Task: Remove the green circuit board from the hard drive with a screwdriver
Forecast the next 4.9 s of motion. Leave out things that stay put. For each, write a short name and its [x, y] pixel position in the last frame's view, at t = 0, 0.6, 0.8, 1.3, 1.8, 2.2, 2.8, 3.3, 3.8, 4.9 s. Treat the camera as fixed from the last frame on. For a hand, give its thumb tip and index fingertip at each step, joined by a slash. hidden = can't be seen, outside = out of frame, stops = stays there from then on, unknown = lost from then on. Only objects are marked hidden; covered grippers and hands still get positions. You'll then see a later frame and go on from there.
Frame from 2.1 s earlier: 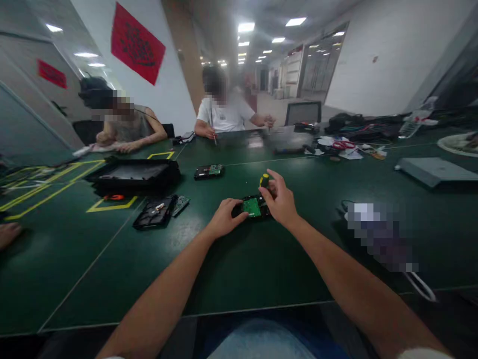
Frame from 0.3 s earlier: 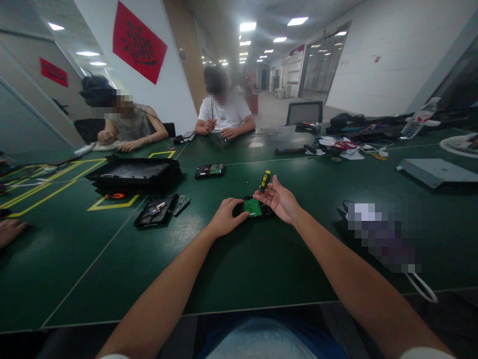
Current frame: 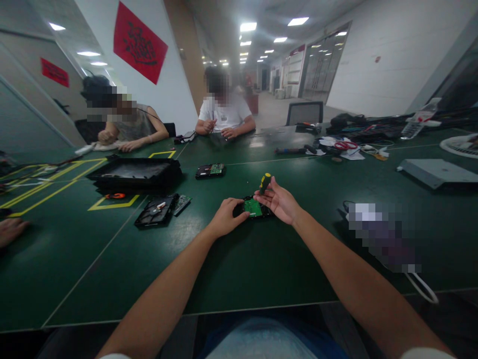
yellow and black screwdriver: [264, 185] [265, 186] [265, 186] [266, 187] [266, 187] [265, 186] [266, 186] [269, 188] [273, 193] [273, 189]
right hand: [272, 175]/[264, 185] [270, 178]/[263, 185] [269, 180]/[265, 185] [272, 176]/[262, 183] [274, 175]/[262, 181] [275, 174]/[262, 183] [275, 174]/[263, 184] [275, 174]/[262, 186] [277, 172]/[268, 190] [288, 169]/[271, 185]

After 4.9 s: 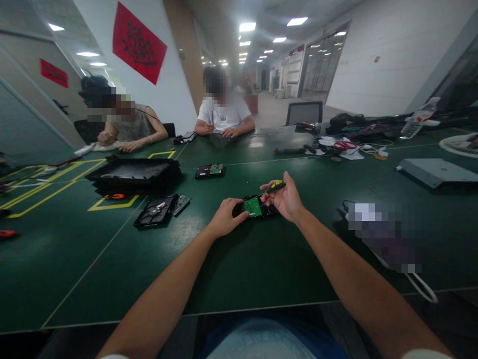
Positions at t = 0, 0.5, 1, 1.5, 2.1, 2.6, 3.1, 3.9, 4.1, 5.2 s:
right hand: [288, 169]/[271, 185] [292, 169]/[270, 185] [286, 171]/[267, 189] [284, 171]/[268, 189] [285, 171]/[268, 189] [282, 172]/[266, 189] [278, 173]/[264, 191] [272, 176]/[262, 190] [272, 176]/[264, 189] [277, 172]/[263, 189]

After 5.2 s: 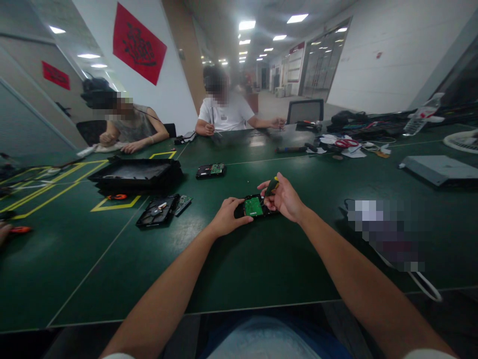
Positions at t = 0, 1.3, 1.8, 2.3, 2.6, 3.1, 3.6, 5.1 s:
yellow and black screwdriver: [270, 187] [268, 189] [283, 182] [269, 204] [268, 207] [268, 207] [268, 206] [293, 198]
right hand: [278, 171]/[263, 188] [273, 175]/[265, 189] [271, 176]/[274, 185] [263, 206]/[259, 204] [262, 206]/[259, 203] [263, 206]/[259, 202] [264, 205]/[259, 202] [280, 189]/[285, 190]

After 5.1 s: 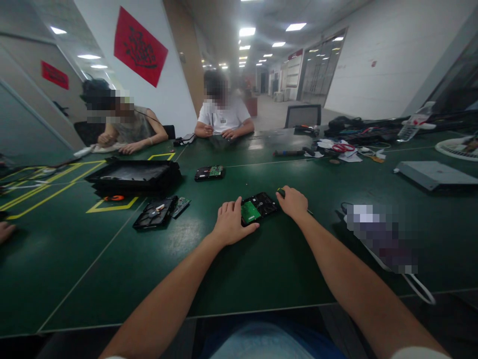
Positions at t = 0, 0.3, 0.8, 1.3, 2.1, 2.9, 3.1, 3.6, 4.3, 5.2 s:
yellow and black screwdriver: [291, 200] [291, 200] [289, 199] [280, 200] [281, 197] [281, 197] [281, 198] [281, 198] [265, 207] [266, 215]
black hard drive with green circuit board: [256, 208] [258, 211] [264, 218] [258, 217] [254, 215] [250, 216] stops
left hand: [257, 223]/[241, 196] [259, 218]/[243, 204] [244, 212]/[248, 208] [237, 217]/[250, 203] [234, 214]/[235, 218] [245, 185]/[248, 183] [246, 186]/[248, 185] [246, 184]/[246, 186] [251, 195]/[250, 201] [250, 196]/[249, 205]
right hand: [278, 192]/[283, 193] [278, 192]/[282, 193] [280, 197]/[282, 195] [268, 201]/[267, 199] [271, 199]/[270, 196] [271, 200]/[270, 196] [271, 199]/[270, 196] [271, 199]/[270, 196] [254, 203]/[253, 201] [253, 208]/[251, 203]

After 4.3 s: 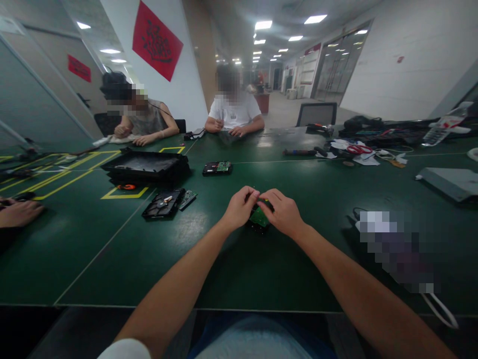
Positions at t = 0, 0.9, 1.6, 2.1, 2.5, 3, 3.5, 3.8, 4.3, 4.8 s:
left hand: [258, 193]/[256, 199] [257, 194]/[255, 203] [259, 197]/[262, 202] [262, 227]/[252, 197] [264, 237]/[243, 200] [261, 235]/[248, 201] [266, 234]/[257, 203] [265, 231]/[260, 210] stops
right hand: [261, 202]/[259, 200] [259, 206]/[257, 201] [263, 202]/[261, 202] [274, 203]/[275, 203] [271, 204]/[272, 206] [272, 205]/[273, 206] [270, 207]/[269, 208] stops

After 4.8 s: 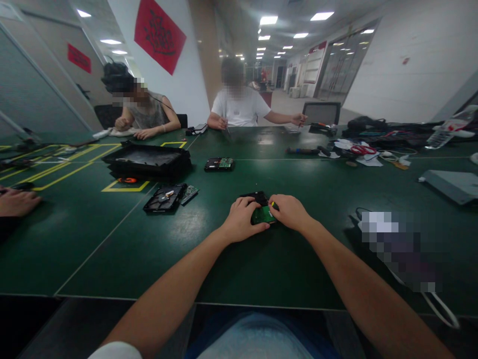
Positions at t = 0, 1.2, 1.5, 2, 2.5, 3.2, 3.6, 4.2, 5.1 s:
yellow and black screwdriver: [277, 206] [277, 207] [277, 208] [276, 207] [276, 207] [280, 203] [291, 190] [287, 184] [292, 184]
right hand: [271, 205]/[270, 205] [271, 206]/[270, 205] [271, 206]/[270, 206] [271, 204]/[271, 204] [271, 207]/[271, 204] [274, 199]/[273, 199] [284, 187]/[283, 177] [284, 189]/[285, 172] [285, 186]/[290, 176]

